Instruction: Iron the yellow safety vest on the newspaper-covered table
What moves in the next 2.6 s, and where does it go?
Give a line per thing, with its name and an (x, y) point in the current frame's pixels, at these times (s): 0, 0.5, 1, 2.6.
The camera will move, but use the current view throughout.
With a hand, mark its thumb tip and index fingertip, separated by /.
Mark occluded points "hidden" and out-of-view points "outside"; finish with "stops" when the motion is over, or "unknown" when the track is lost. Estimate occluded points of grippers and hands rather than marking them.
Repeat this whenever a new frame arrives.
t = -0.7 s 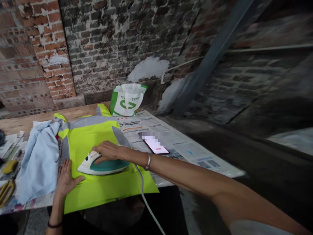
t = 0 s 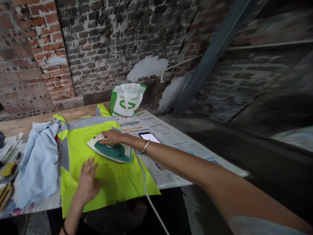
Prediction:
white and teal iron: (111, 148) (104, 138) (103, 133) (98, 139)
left hand: (97, 179)/(96, 164) (123, 198)/(118, 178) (125, 201)/(119, 179) (124, 199)/(119, 178)
right hand: (99, 144)/(102, 138) (93, 133)/(99, 128) (96, 133)/(98, 129) (91, 139)/(93, 135)

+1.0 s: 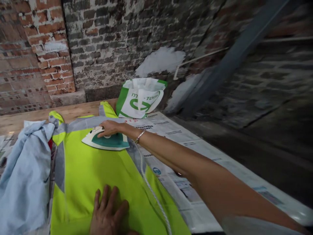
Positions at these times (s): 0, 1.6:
white and teal iron: (106, 139) (100, 147)
right hand: (97, 138)/(101, 133) (92, 147)/(94, 141)

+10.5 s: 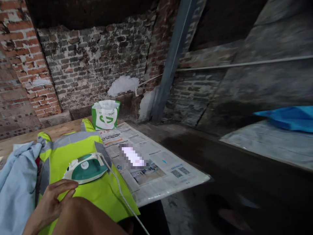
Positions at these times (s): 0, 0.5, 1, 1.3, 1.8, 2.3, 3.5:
white and teal iron: (87, 169) (87, 169) (87, 169) (85, 173) (86, 171) (84, 145) (83, 166)
left hand: (73, 191)/(79, 187) (81, 189)/(88, 187) (50, 190)/(54, 192) (75, 210)/(78, 210) (114, 232)/(108, 204) (111, 226)/(109, 205) (112, 226)/(109, 208)

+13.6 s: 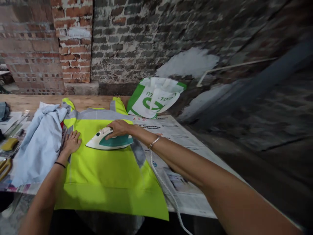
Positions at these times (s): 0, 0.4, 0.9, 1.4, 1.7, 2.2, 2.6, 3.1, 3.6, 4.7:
white and teal iron: (111, 139) (110, 147) (103, 130) (104, 150) (109, 166) (111, 128) (110, 123) (113, 150) (107, 145) (111, 138)
left hand: (79, 139)/(80, 133) (80, 139)/(80, 133) (79, 135)/(79, 132) stops
right hand: (105, 139)/(110, 134) (99, 142)/(108, 137) (92, 124)/(101, 119) (97, 151)/(103, 144) (106, 165)/(109, 156) (101, 124)/(109, 120) (102, 120)/(109, 116) (106, 151)/(110, 144) (95, 139)/(104, 134) (104, 136)/(109, 131)

